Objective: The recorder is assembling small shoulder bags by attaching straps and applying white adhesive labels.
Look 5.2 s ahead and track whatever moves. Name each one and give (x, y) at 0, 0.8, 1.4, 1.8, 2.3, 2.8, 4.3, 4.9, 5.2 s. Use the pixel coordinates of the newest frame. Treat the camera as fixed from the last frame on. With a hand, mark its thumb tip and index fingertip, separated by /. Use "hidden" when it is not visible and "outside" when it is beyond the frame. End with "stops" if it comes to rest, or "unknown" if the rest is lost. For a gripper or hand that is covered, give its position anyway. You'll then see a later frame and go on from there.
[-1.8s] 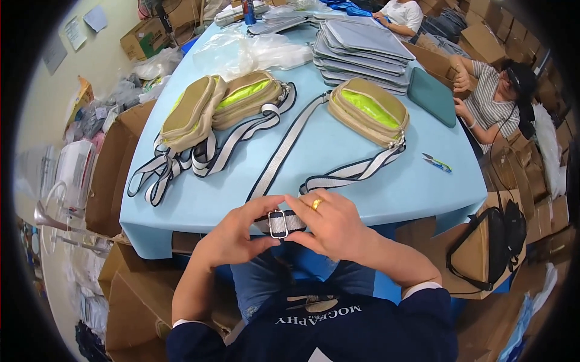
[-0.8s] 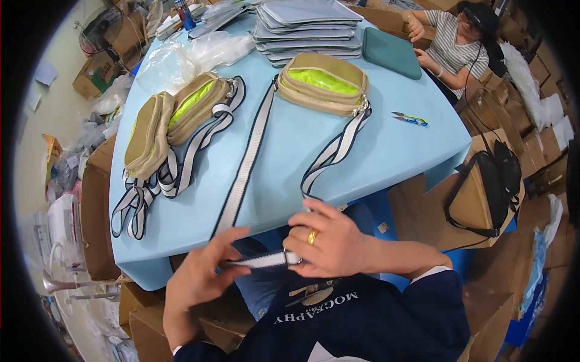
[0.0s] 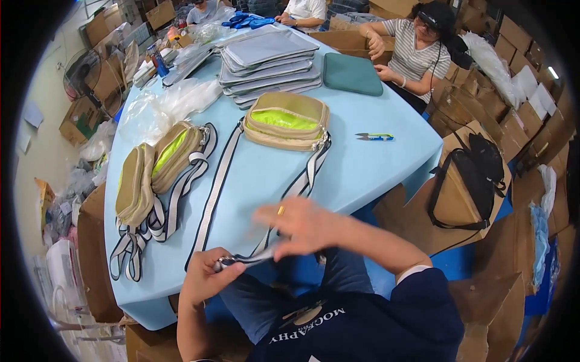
khaki shoulder bag with striped strap: (286, 120) (285, 124) (279, 129) (278, 130) (281, 126) (284, 129) (279, 128) (268, 136) (271, 140)
left hand: (244, 268)/(234, 270) (213, 285)/(200, 284) (196, 264)/(190, 256) (208, 256)/(201, 249) (210, 276)/(199, 272) (208, 268)/(200, 264) (237, 255)/(238, 235) (263, 280)/(256, 269) (274, 287)/(265, 284)
right hand: (276, 247)/(259, 217) (294, 171)/(294, 165) (315, 181)/(317, 176) (265, 223)/(266, 216) (283, 206)/(270, 169) (311, 177)/(318, 170) (257, 245)/(262, 239) (277, 255)/(277, 246) (254, 245)/(226, 243)

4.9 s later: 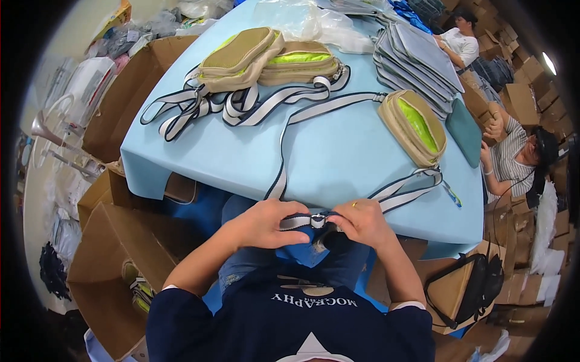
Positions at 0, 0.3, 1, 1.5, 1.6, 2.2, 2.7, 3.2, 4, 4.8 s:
khaki shoulder bag with striped strap: (413, 128) (415, 133) (423, 130) (417, 129) (416, 130) (417, 132) (416, 132) (407, 145) (403, 144) (401, 143)
left hand: (306, 234)/(306, 219) (310, 247)/(302, 237) (293, 181)/(301, 171) (344, 109)/(350, 105) (348, 110)/(356, 107) (338, 110)/(347, 105) (368, 134)/(385, 132) (343, 181)/(344, 170) (337, 176)/(352, 148) (343, 163)/(362, 145)
right hand: (332, 220)/(338, 214) (322, 197)/(302, 177) (401, 182)/(393, 179) (395, 202)/(411, 194) (401, 204)/(415, 190) (405, 205)/(414, 201) (391, 186)/(410, 170) (397, 206)/(405, 200) (415, 189)/(415, 189) (426, 195)/(426, 192)

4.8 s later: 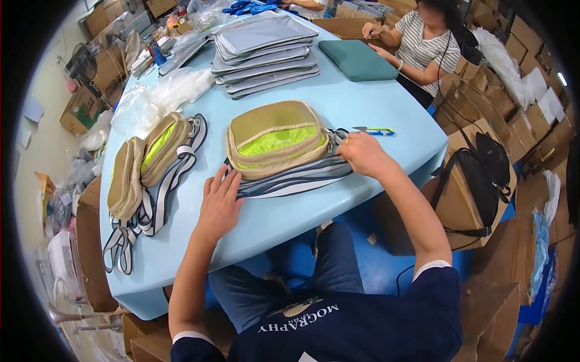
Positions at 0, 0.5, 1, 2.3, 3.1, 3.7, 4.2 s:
khaki shoulder bag with striped strap: (276, 139) (277, 138) (259, 153) (259, 154) (244, 178) (214, 249) (220, 130)
left hand: (241, 200)/(241, 174) (234, 188)/(238, 181) (252, 213)/(255, 190) (266, 213)/(270, 199) (250, 220)/(233, 200) (138, 124)/(137, 107) (180, 93)/(168, 72)
right hand: (345, 157)/(343, 153) (350, 161)/(354, 157) (321, 186)/(328, 168) (323, 197)/(327, 183) (288, 212)/(287, 186) (132, 116)/(141, 109) (194, 20)/(198, 5)

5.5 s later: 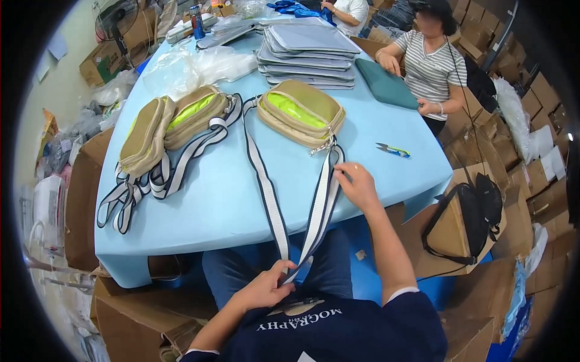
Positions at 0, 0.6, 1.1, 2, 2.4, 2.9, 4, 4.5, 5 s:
khaki shoulder bag with striped strap: (301, 114) (304, 118) (286, 126) (301, 115) stops
left hand: (293, 285)/(294, 270) (259, 299)/(258, 293) (260, 294)/(254, 264) (239, 287)/(232, 275) (255, 277)/(250, 257) (279, 271)/(270, 274) (292, 306)/(275, 302) (277, 283)/(262, 283) (256, 148)/(252, 143)
right hand: (338, 173)/(338, 168) (340, 176)/(338, 166) (277, 289)/(270, 266) (283, 290)/(281, 267) (278, 282)/(271, 260) (315, 160)/(331, 150) (288, 234)/(290, 227) (318, 251)/(313, 243) (395, 140)/(388, 138)

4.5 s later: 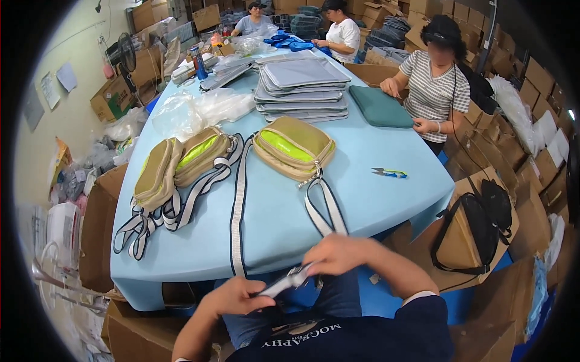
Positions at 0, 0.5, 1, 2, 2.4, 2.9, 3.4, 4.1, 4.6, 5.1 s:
khaki shoulder bag with striped strap: (294, 148) (292, 148) (291, 150) (284, 151) (288, 150) (291, 150) (300, 154) (294, 165) (295, 164) (291, 167)
left hand: (275, 304)/(263, 304) (254, 183)/(250, 179) (242, 199)/(239, 193) (215, 237)/(210, 231) (211, 199)/(214, 194) (227, 189)/(230, 185) (265, 181)/(270, 174) (289, 219)/(295, 207) (304, 217)/(306, 209) (286, 227)/(288, 218)
right hand: (313, 274)/(309, 266) (382, 162)/(377, 162) (254, 229)/(256, 224) (313, 210)/(311, 210) (312, 194)/(311, 191) (304, 221)/(315, 205) (329, 213)/(337, 204) (308, 216)/(307, 200) (308, 218)/(309, 207) (293, 222)/(293, 213)

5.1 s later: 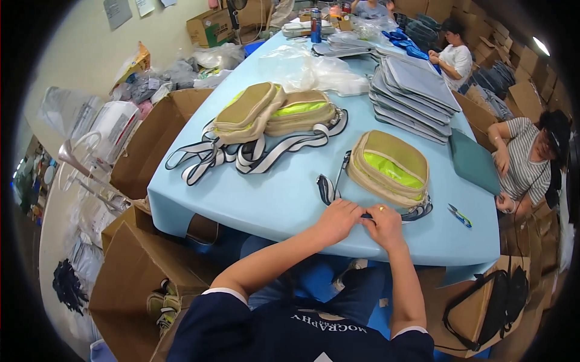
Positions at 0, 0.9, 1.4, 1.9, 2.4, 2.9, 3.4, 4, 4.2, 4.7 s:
khaki shoulder bag with striped strap: (248, 112) (246, 111) (295, 96) (260, 109) (228, 109) stops
khaki shoulder bag with striped strap: (301, 112) (301, 112) (301, 112) (279, 128) (235, 131) stops
bunch of white label strips: hidden hidden hidden (309, 102) (309, 102) (309, 97) (301, 110) (346, 134) (348, 132) (352, 132)
left hand: (357, 223)/(362, 215) (248, 130)/(239, 119) (300, 119)/(296, 102) (245, 130)/(250, 117) (267, 123)/(280, 105) (301, 98)/(309, 91) (286, 113)/(300, 102) (338, 137)/(348, 130) (343, 131)/(348, 126) (343, 117)/(341, 115)
right hand: (364, 221)/(369, 213) (351, 223)/(360, 216) (352, 224)/(360, 218) (352, 224)/(360, 217) (353, 227)/(361, 220) (349, 228)/(358, 222) (348, 228)/(357, 223) (347, 226)/(354, 221) (347, 227)/(354, 222) (346, 230)/(357, 229)

